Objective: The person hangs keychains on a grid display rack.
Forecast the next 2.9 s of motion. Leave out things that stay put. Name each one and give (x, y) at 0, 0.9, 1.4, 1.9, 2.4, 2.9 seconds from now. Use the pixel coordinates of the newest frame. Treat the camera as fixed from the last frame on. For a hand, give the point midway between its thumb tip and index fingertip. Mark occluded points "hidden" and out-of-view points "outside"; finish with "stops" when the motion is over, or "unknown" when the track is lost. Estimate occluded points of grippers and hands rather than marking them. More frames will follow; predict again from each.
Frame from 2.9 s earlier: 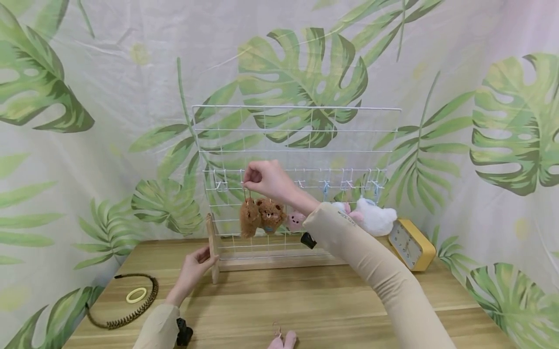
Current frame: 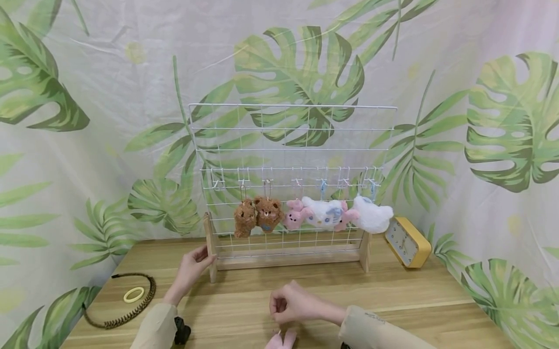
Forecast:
pink bunny plush keychain: (281, 339) (263, 301) (228, 248) (219, 221) stops
right hand: (265, 314) (252, 273) (219, 217) (204, 190) (206, 184) (212, 184)

